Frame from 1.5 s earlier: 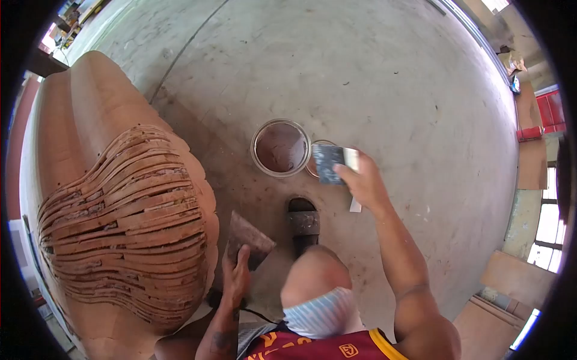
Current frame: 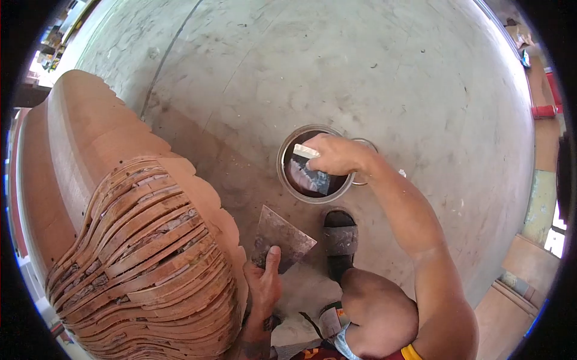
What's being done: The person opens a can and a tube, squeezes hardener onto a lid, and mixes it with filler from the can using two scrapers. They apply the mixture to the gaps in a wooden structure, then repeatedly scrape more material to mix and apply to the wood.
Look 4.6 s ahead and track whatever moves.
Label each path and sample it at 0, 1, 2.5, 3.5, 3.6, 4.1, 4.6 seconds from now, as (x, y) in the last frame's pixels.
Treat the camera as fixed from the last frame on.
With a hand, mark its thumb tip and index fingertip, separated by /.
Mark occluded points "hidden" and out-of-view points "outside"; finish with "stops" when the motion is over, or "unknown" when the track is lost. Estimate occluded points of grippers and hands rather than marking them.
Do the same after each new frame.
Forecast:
wide metal scraper: (281, 239) (260, 181) (277, 192) (287, 182) (284, 181) (286, 191) (260, 186)
scraper with pale handle: (309, 169) (400, 153) (312, 170) (348, 192) (344, 195) (341, 210) (357, 191)
left hand: (275, 246)/(271, 247) (261, 189)/(258, 181) (230, 195)/(259, 177) (237, 176)/(276, 160) (237, 176)/(276, 166) (257, 184)/(265, 215) (213, 191)/(240, 171)
right hand: (312, 168)/(310, 162) (419, 156)/(405, 124) (330, 186)/(320, 170) (344, 224)/(345, 166) (337, 225)/(334, 173) (332, 233)/(332, 188) (365, 206)/(351, 187)

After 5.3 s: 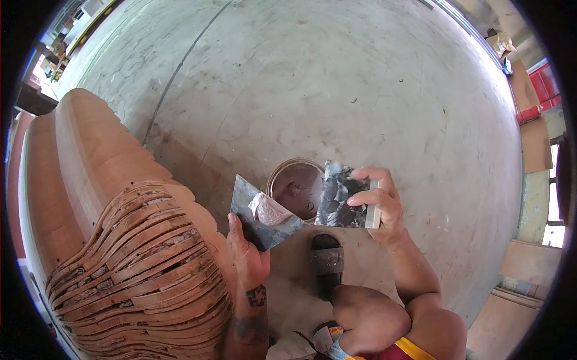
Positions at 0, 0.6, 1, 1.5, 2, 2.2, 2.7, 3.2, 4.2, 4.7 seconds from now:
wide metal scraper: (261, 216) (256, 216) (271, 209) (270, 224) (280, 232) (284, 231) (284, 233) (291, 228) hidden hidden
scraper with pale handle: (347, 197) (323, 185) (318, 206) (379, 201) (356, 203) (351, 200) (342, 204) (371, 195) hidden hidden
left hand: (229, 217)/(245, 205) (224, 219)/(241, 205) (236, 210)/(256, 199) (236, 224)/(252, 210) (248, 234)/(263, 226) (251, 229)/(267, 220) (284, 242)/(256, 225) (260, 226)/(278, 220) unknown
right hand: (347, 216)/(351, 208) (345, 214)/(330, 193) (329, 212)/(332, 184) (380, 206)/(380, 195) (362, 207)/(352, 198) (356, 208)/(349, 197) (350, 207)/(343, 198) (375, 198)/(367, 192) unknown

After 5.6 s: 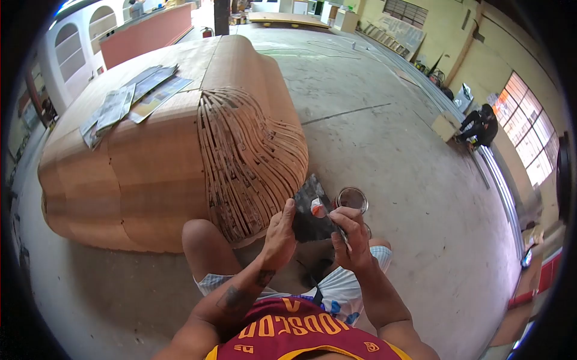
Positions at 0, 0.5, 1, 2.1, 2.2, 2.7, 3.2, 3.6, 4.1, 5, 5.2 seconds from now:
wide metal scraper: (310, 211) (296, 211) (298, 213) (308, 208) (311, 208) (309, 216) (310, 208) (307, 207) (307, 208) (305, 215) (309, 213)
scraper with pale handle: (337, 226) (323, 218) (331, 225) (362, 213) (362, 218) (344, 233) (323, 225) (325, 216) (321, 218) (326, 224) (330, 222)
left hand: (289, 203)/(309, 211) (280, 201)/(298, 204) (277, 202)/(293, 205) (286, 198)/(303, 201) (291, 200)/(306, 205) (297, 209)/(309, 218) (296, 203)/(305, 220) (294, 203)/(301, 220) (297, 205)/(306, 219) (295, 210)/(306, 217) (297, 205)/(310, 214)
right hand: (335, 231)/(335, 215) (327, 238)/(324, 216) (340, 233)/(333, 215) (368, 222)/(372, 209) (361, 226)/(364, 207) (342, 243)/(340, 224) (332, 237)/(326, 221) (331, 228)/(328, 214) (330, 225)/(328, 215) (336, 230)/(332, 221) (339, 229)/(333, 219)

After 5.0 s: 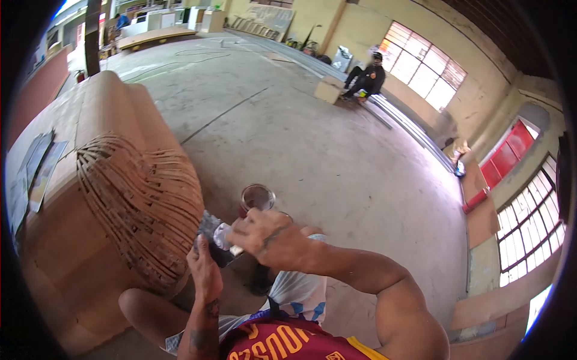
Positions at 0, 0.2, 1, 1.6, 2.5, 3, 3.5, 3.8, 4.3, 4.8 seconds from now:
wide metal scraper: (213, 238) (214, 236) (216, 231) (214, 228) (212, 218) (230, 219) (251, 238) (236, 228) (240, 235) (240, 236)
scraper with pale handle: (233, 243) (235, 240) (249, 213) (249, 216) (298, 211) (273, 242) (278, 199) (260, 229) (277, 240) (276, 244)
left hand: (201, 239)/(216, 240) (200, 234)/(216, 237) (188, 234)/(204, 225) (188, 231)/(208, 227) (186, 220)/(200, 227) (213, 221)/(217, 243) (226, 237)/(239, 245) (212, 226)/(231, 221) (212, 229)/(228, 228) (213, 230)/(228, 236)
right hand: (245, 244)/(237, 237) (247, 242)/(236, 235) (258, 225)/(243, 206) (263, 236)/(246, 214) (303, 215)/(298, 197) (276, 241)/(274, 222) (287, 209)/(284, 196) (266, 243)/(268, 229) (268, 256)/(272, 238) (269, 259)/(274, 243)

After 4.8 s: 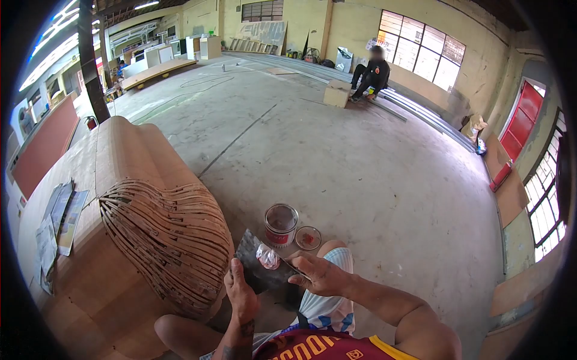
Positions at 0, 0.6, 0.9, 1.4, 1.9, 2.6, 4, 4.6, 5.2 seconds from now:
wide metal scraper: (260, 263) (237, 256) (237, 257) (242, 252) (269, 252) (255, 274) (248, 259) (234, 251) (231, 258)
scraper with pale handle: (294, 266) (309, 255) (309, 254) (298, 268) (304, 255) (304, 248) (273, 253) (289, 238) (246, 255)
left hand: (233, 260)/(248, 264) (210, 258)/(226, 251) (210, 260)/(224, 251) (216, 259)/(232, 260) (258, 270)/(261, 275) (231, 270)/(243, 279) (220, 258)/(238, 251) (214, 256)/(231, 261) (218, 260)/(235, 269)
right hand: (289, 282)/(292, 266) (309, 260)/(311, 251) (315, 254)/(314, 244) (306, 268)/(297, 255) (302, 253)/(295, 244) (313, 248)/(307, 244) (291, 265)/(272, 251) (297, 249)/(291, 230) (263, 262)/(244, 246)

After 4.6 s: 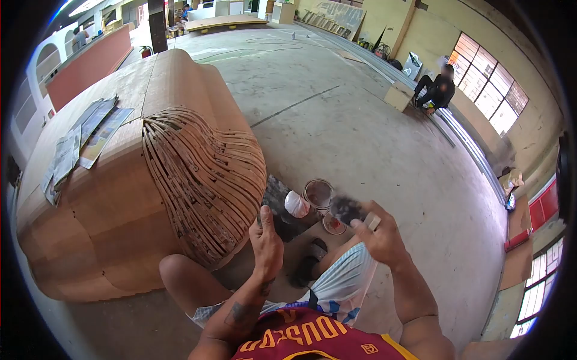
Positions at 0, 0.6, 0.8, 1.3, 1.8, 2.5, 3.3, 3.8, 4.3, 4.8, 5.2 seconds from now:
wide metal scraper: (286, 210) (280, 216) (281, 216) (286, 219) (284, 215) (286, 211) (304, 205) (259, 207) (127, 132) (316, 217) (305, 212)
scraper with pale handle: (352, 212) (304, 217) (305, 217) (304, 215) (315, 210) (320, 218) (341, 231) (360, 191) (342, 204) (363, 207) (335, 214)
left hand: (263, 209)/(278, 218) (266, 214)/(278, 229) (269, 211)/(280, 224) (271, 216)/(282, 228) (259, 214)/(278, 208) (257, 207)/(276, 203) (293, 211)/(293, 230) (237, 217)/(236, 216) (101, 134)/(112, 122) (287, 205)/(307, 202) (276, 201)/(297, 196)
right hand: (356, 226)/(355, 205) (319, 228)/(306, 207) (317, 232)/(302, 209) (322, 231)/(310, 215) (319, 224)/(312, 200) (329, 237)/(323, 213) (343, 231)/(339, 222) (359, 214)/(370, 196) (342, 234)/(354, 217) (367, 223)/(365, 197) (343, 233)/(336, 208)

